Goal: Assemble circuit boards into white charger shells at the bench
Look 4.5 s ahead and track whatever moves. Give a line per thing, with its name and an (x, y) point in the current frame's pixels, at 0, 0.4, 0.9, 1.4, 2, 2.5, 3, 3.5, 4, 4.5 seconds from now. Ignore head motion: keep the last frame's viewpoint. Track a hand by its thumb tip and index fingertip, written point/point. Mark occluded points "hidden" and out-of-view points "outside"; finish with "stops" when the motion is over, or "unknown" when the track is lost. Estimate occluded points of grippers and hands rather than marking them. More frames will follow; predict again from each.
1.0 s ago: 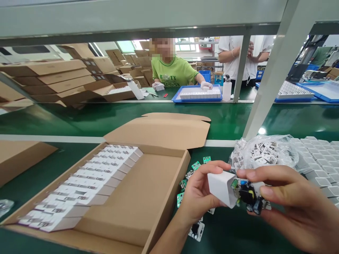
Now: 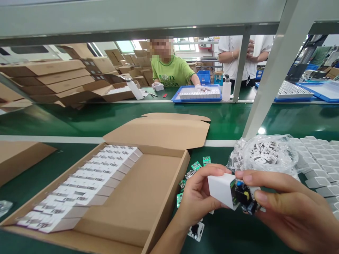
white charger shell: (222, 190) (222, 190) (222, 189) (219, 170) (218, 167) (227, 174) (228, 178) (227, 183) (228, 188) (231, 190)
charger circuit board: (247, 196) (249, 195) (246, 192) (228, 164) (224, 162) (237, 172) hidden hidden hidden hidden
white charger end cap with prongs: hidden hidden hidden hidden hidden (264, 160) (241, 176) (243, 182) (244, 187) (234, 189)
left hand: (233, 206)/(223, 176) (233, 207)/(223, 177) (232, 205)/(222, 175) (222, 172)/(219, 163) (222, 167)/(221, 162) (232, 184)/(225, 166) (232, 193)/(228, 169) (234, 202)/(227, 171) (240, 210)/(229, 174) (248, 204)/(242, 184)
right hand: (256, 205)/(250, 207) (254, 207)/(250, 201) (252, 205)/(251, 201) (232, 173)/(222, 165) (268, 157)/(260, 154) (262, 161)/(266, 163) (249, 173)/(242, 178) (249, 184)/(249, 193) (250, 189)/(249, 197) (236, 192)/(234, 201)

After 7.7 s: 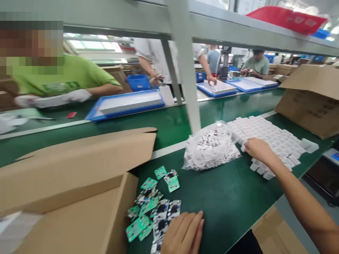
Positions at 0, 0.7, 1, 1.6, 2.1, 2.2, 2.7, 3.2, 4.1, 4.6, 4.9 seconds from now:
white charger shell: hidden (182, 223) (177, 223) (161, 184) (145, 194) (143, 196) (134, 201) (134, 205) (131, 203) (140, 184) (133, 183)
charger circuit board: (171, 176) (171, 176) (169, 178) (179, 161) (158, 167) (158, 168) (166, 188) (166, 193) (162, 191) (145, 180) (137, 179)
left hand: (194, 224)/(201, 217) (183, 233)/(188, 207) (173, 236)/(183, 203) (164, 195)/(159, 169) (143, 216)/(146, 179) (144, 216)/(141, 179) (152, 212)/(130, 185) (153, 216)/(127, 191) (153, 213)/(129, 188) (135, 189)/(140, 171) (135, 184)/(133, 171)
right hand: (247, 148)/(249, 152) (182, 180)/(174, 181) (178, 189)/(168, 185) (178, 173)/(163, 156) (161, 181)/(133, 161) (162, 178)/(133, 161) (172, 191)/(155, 188) (179, 195)/(154, 197) (173, 189)/(152, 192) (146, 197)/(142, 162) (208, 133)/(213, 141)

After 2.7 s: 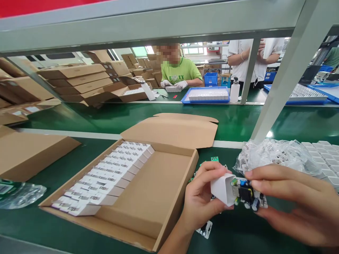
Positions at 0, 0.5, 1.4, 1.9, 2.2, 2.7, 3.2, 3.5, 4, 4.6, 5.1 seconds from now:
white charger shell: (224, 189) (224, 193) (222, 189) (218, 170) (216, 168) (223, 169) (228, 182) (226, 181) (224, 181) (224, 183) (225, 186)
charger circuit board: (248, 193) (246, 198) (241, 192) (218, 167) (214, 163) (222, 164) (231, 183) (232, 180) hidden hidden hidden
left hand: (234, 209)/(225, 173) (232, 213)/(226, 179) (233, 209)/(227, 177) (219, 175)/(216, 158) (219, 170)/(215, 156) (226, 171)/(220, 157) (238, 195)/(231, 169) (237, 194)/(228, 169) (236, 194)/(226, 169) (239, 200)/(228, 169) (239, 202)/(228, 170)
right hand: (258, 204)/(251, 194) (262, 212)/(244, 200) (259, 202)/(241, 192) (228, 189)/(227, 153) (288, 149)/(291, 162) (279, 148)/(271, 150) (243, 183)/(229, 178) (241, 181)/(239, 175) (238, 182)/(232, 176) (238, 184)/(236, 178) (239, 186)/(233, 180)

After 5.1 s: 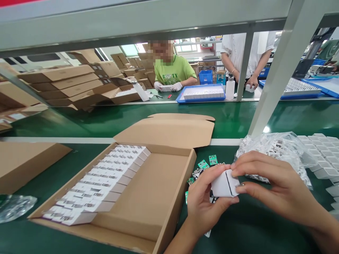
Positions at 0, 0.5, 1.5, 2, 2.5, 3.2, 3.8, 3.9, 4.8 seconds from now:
white charger shell: (222, 185) (215, 179) (215, 174) (221, 172) (220, 175) (215, 174) (228, 181) (232, 185) (213, 211)
charger circuit board: hidden hidden hidden hidden hidden hidden (245, 162) (255, 171) (234, 186)
white charger end cap with prongs: (233, 182) (222, 173) (217, 163) (218, 161) (218, 163) (216, 160) (258, 155) (281, 167) (243, 175)
left hand: (237, 200)/(224, 169) (203, 177)/(213, 164) (212, 177)/(214, 167) (216, 175)/(211, 169) (216, 177)/(213, 171) (223, 170)/(228, 166) (236, 188)/(238, 181) (238, 190)/(240, 180) (226, 195)/(226, 191)
right hand: (236, 184)/(230, 179) (217, 191)/(212, 168) (219, 180)/(216, 162) (225, 174)/(223, 157) (225, 177)/(224, 162) (228, 178)/(224, 160) (256, 163)/(259, 172) (274, 161)/(276, 167) (236, 167)/(244, 175)

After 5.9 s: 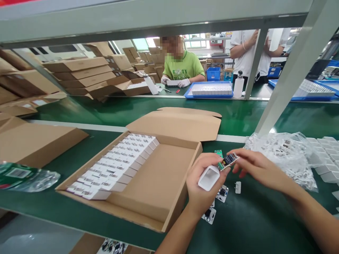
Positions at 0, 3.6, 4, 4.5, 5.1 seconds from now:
white charger shell: (209, 179) (229, 175) stops
charger circuit board: (228, 161) (244, 190) (248, 183) (247, 179) (247, 176)
left hand: (226, 168)/(223, 163) (231, 178)/(230, 163) (229, 176)/(233, 158) (231, 176)/(232, 157) (234, 177)/(235, 158)
right hand: (233, 160)/(224, 157) (261, 202)/(249, 202) (263, 193)/(251, 187) (258, 187)/(248, 179) (258, 185)/(246, 173)

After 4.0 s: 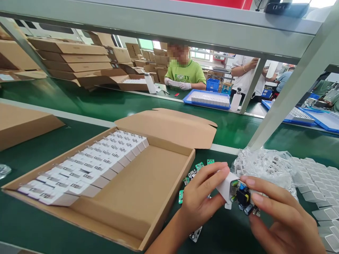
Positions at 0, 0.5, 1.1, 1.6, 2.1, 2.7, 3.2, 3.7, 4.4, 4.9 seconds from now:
white charger shell: (227, 186) (226, 186) (226, 185) (226, 182) (224, 183) (225, 186) (226, 187) (226, 187) (222, 181) (221, 182)
charger circuit board: (245, 197) (244, 192) (244, 189) (242, 187) (247, 197) (241, 195) (242, 195) (241, 194) (237, 186) (239, 195)
left hand: (225, 188)/(233, 171) (227, 189)/(233, 169) (231, 190)/(234, 170) (225, 182)/(231, 168) (223, 187)/(227, 169) (225, 189)/(231, 173) (227, 189)/(234, 175) (227, 188)/(233, 173) (225, 186)/(226, 167) (219, 186)/(223, 171)
right hand: (257, 208)/(250, 200) (253, 202)/(247, 192) (253, 199)/(246, 186) (254, 199)/(246, 189) (260, 206)/(253, 199) (254, 204)/(245, 198) (252, 201)/(243, 192) (254, 200)/(243, 192) (250, 196)/(244, 186) (250, 204)/(242, 199)

